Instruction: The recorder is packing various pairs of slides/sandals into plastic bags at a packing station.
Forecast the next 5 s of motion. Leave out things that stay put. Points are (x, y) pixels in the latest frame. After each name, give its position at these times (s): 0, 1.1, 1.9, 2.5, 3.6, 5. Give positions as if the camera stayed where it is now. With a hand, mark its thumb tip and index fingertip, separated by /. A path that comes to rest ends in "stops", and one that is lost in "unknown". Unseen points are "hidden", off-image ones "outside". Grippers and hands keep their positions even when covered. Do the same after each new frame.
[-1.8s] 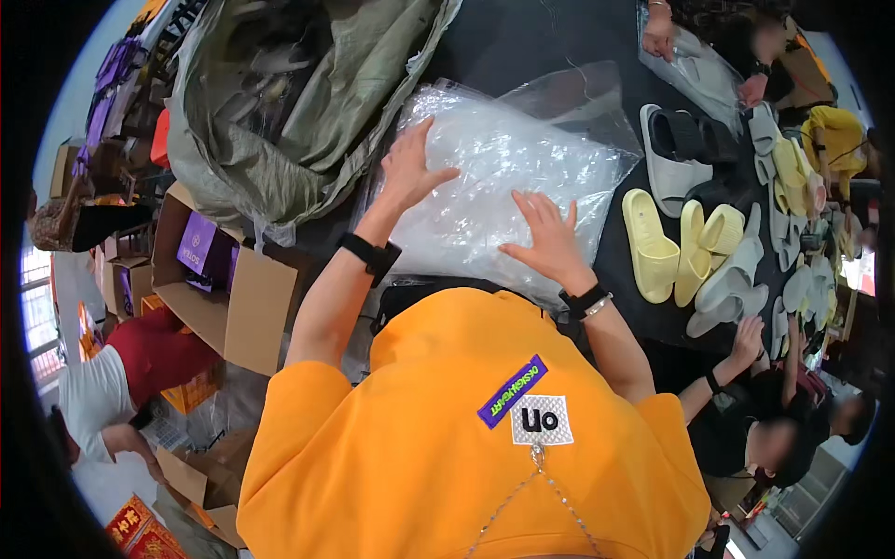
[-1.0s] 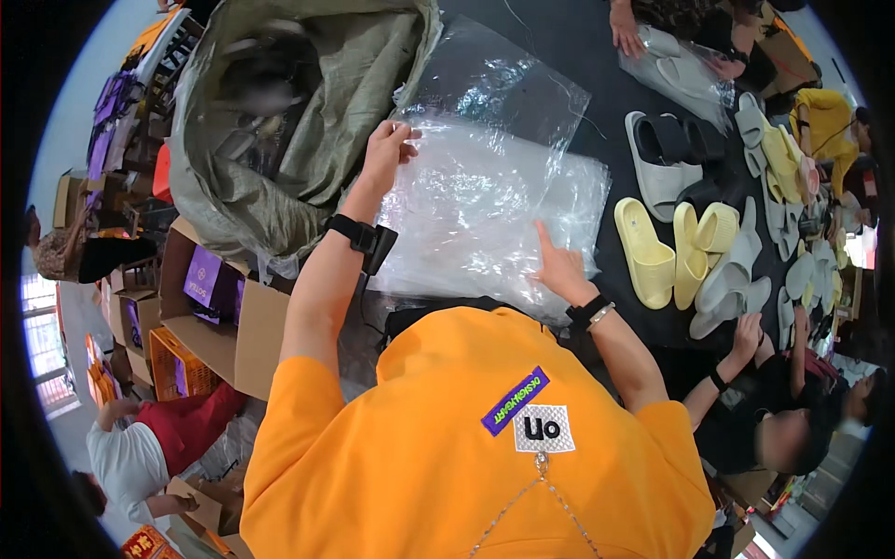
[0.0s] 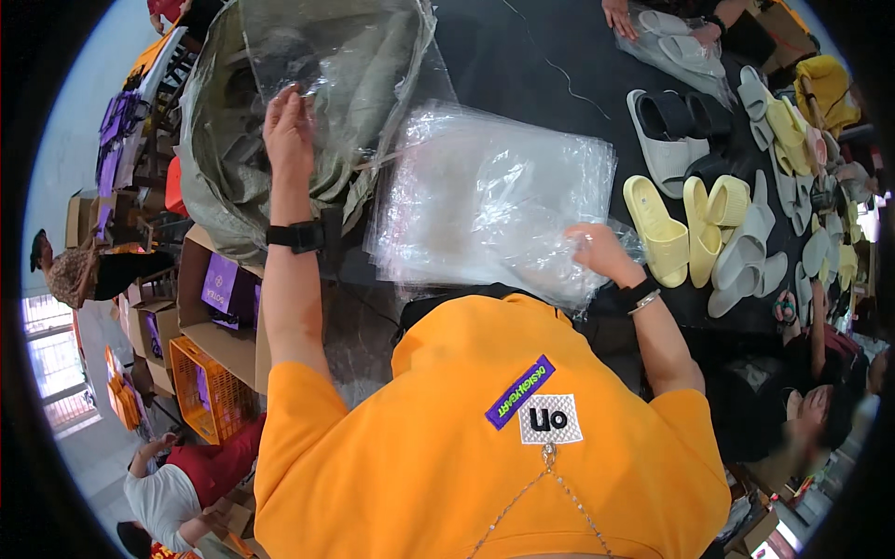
clear plastic bag: (336, 77) (470, 45) (544, 206) (497, 193) (497, 193) (493, 202)
crinkled clear plastic bag: (580, 249) (640, 193) (708, 230) (609, 282) (573, 205) (563, 218)
left hand: (292, 97)/(291, 88) (408, 77)/(432, 39) (499, 157)/(521, 134) (480, 251)/(488, 203) (464, 184)/(441, 162) (405, 187)/(386, 174)
right hand: (575, 254)/(566, 236) (622, 236)/(623, 212) (709, 277)/(715, 258) (599, 258)/(595, 239) (552, 225)/(538, 208) (597, 256)/(595, 241)

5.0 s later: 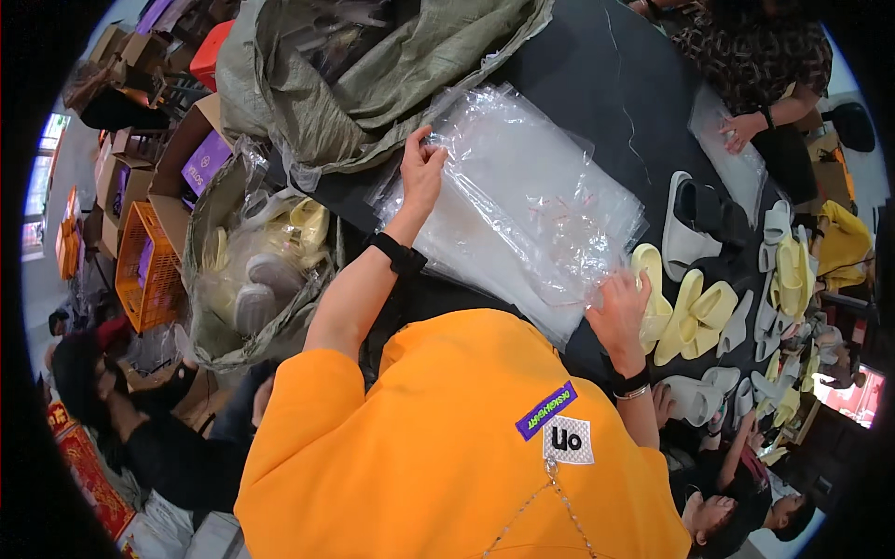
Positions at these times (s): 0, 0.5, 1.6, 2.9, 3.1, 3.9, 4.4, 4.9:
clear plastic bag: (503, 203) (489, 187) (476, 183) (528, 207) (528, 207) hidden hidden hidden
crinkled clear plastic bag: (580, 252) (624, 238) (698, 234) (680, 236) (666, 201) (542, 163) (531, 204) (521, 182)
left hand: (443, 152)/(430, 131) (470, 172)/(477, 161) (423, 131)/(454, 86) (506, 263)/(544, 242) (532, 221)/(550, 183) (450, 160)/(448, 153) (444, 197)/(441, 191) (433, 210)/(427, 213)
right hand: (595, 300)/(600, 286) (628, 284)/(636, 274) (674, 284)/(681, 277) (669, 292)/(682, 275) (655, 277)/(664, 255) (647, 258)/(664, 232) (635, 251)/(649, 232) (599, 285)/(593, 268)

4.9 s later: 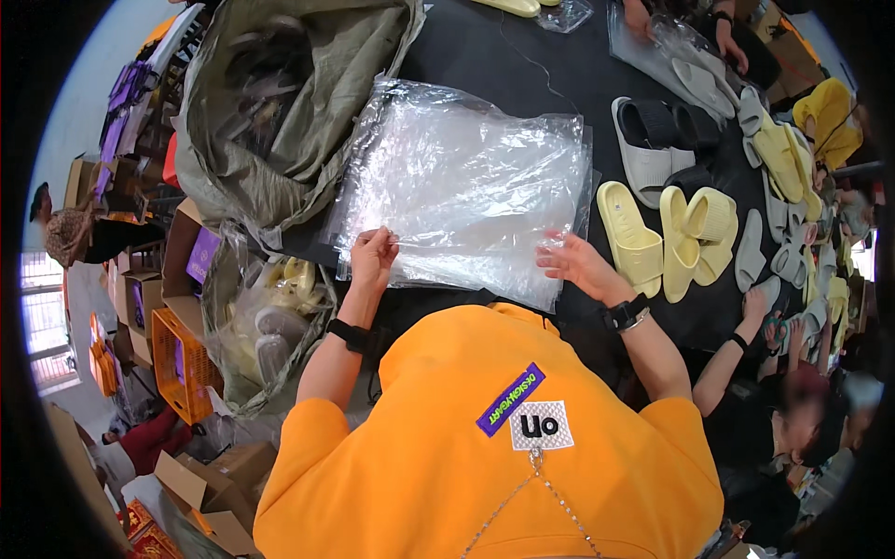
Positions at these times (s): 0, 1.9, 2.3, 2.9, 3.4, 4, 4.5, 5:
crinkled clear plastic bag: (466, 175) (469, 201) (468, 199) (468, 199) hidden hidden hidden hidden
left hand: (384, 228)/(380, 233) (530, 190)/(534, 161) (535, 202)/(539, 173) (453, 164)/(447, 138) (450, 260)/(445, 212) (379, 190)/(346, 174) (386, 195)/(358, 187) (416, 199)/(402, 174)
right hand: (562, 240)/(554, 227) (552, 265)/(556, 273) (549, 236)/(574, 203) (523, 259)/(535, 205) (534, 207)/(541, 166) (547, 236)/(567, 203) (549, 228)/(571, 203) (540, 246)/(575, 213)

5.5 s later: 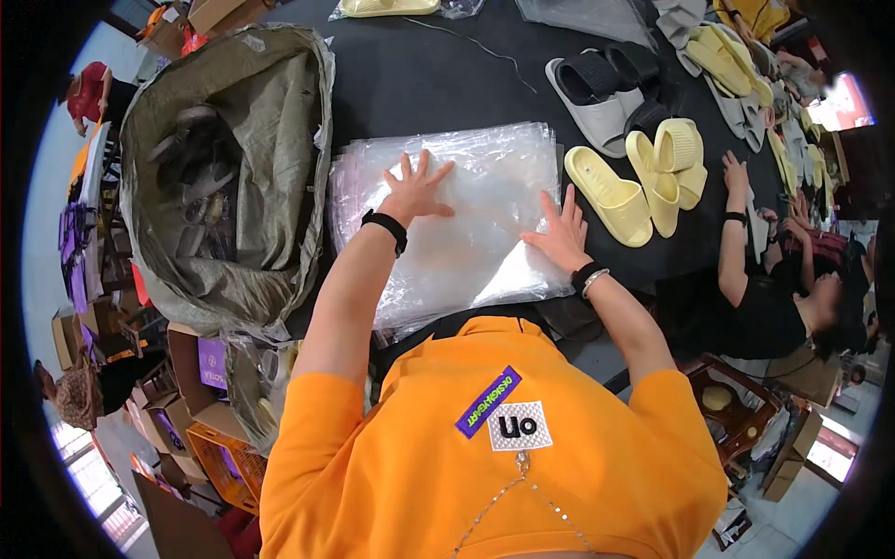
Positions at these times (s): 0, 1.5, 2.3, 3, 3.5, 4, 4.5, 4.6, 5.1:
pair of light gray slides: hidden (211, 211) (205, 231) (199, 226) (350, 186) (366, 183) (382, 221) (411, 237) (420, 233)
clear plastic slide wrapper: hidden (213, 214) (207, 233) (199, 221) (333, 192) (350, 190) (372, 233) (400, 245) (411, 238)
right hand: (530, 237)/(544, 195) (520, 207)/(535, 171) (525, 201)/(535, 169) (514, 201)/(526, 162) (509, 204)/(510, 181) (471, 218)/(469, 207) (500, 210)/(490, 202) (521, 218)/(512, 215) (514, 228)/(510, 214)

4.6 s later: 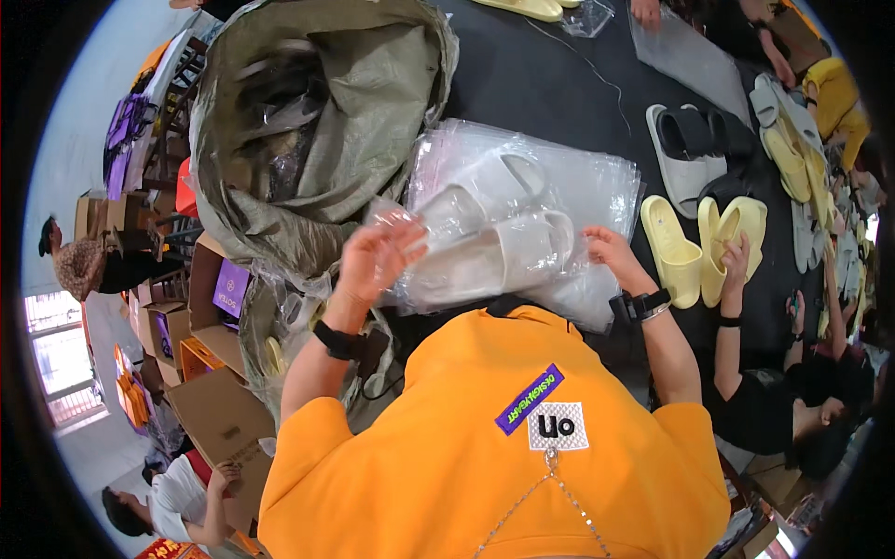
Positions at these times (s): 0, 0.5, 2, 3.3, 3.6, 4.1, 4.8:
pair of light gray slides: (485, 231) (494, 229) (317, 112) (548, 224) (474, 163) (549, 212) (549, 216)
clear plastic slide wrapper: (473, 235) (485, 230) (509, 230) (519, 224) (534, 232) (516, 226) (519, 203)
left hand: (383, 231)/(405, 215) (409, 249)/(455, 235) (293, 135)/(301, 107) (544, 219)/(549, 210) (472, 160)/(473, 146) (550, 211)/(559, 200) (545, 224)/(555, 212)
right hand: (587, 246)/(580, 240) (577, 252)/(576, 238) (617, 254)/(618, 253) (571, 266)/(577, 242) (592, 273)/(594, 255) (575, 289)/(574, 283) (588, 277)/(582, 271)

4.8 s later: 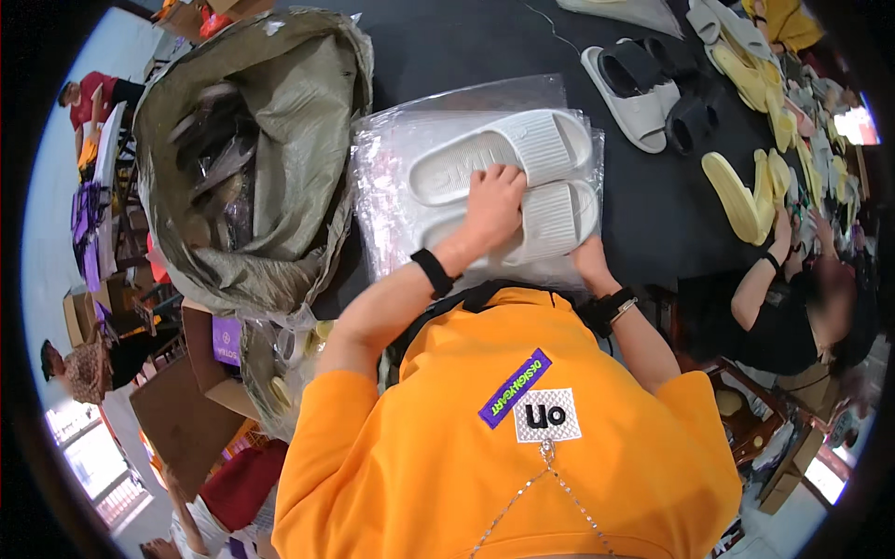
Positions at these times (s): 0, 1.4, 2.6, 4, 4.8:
pair of light gray slides: (506, 189) (436, 210) (474, 156) (708, 92) (730, 134)
left hand: (504, 197)/(512, 183) (428, 214)/(430, 202) (461, 166)/(469, 150) (463, 215)/(461, 192) (239, 173)/(216, 153)
right hand: (565, 238)/(558, 233) (555, 267)/(560, 222) (541, 258)/(549, 223) (667, 139)/(693, 132) (556, 250)/(549, 231)

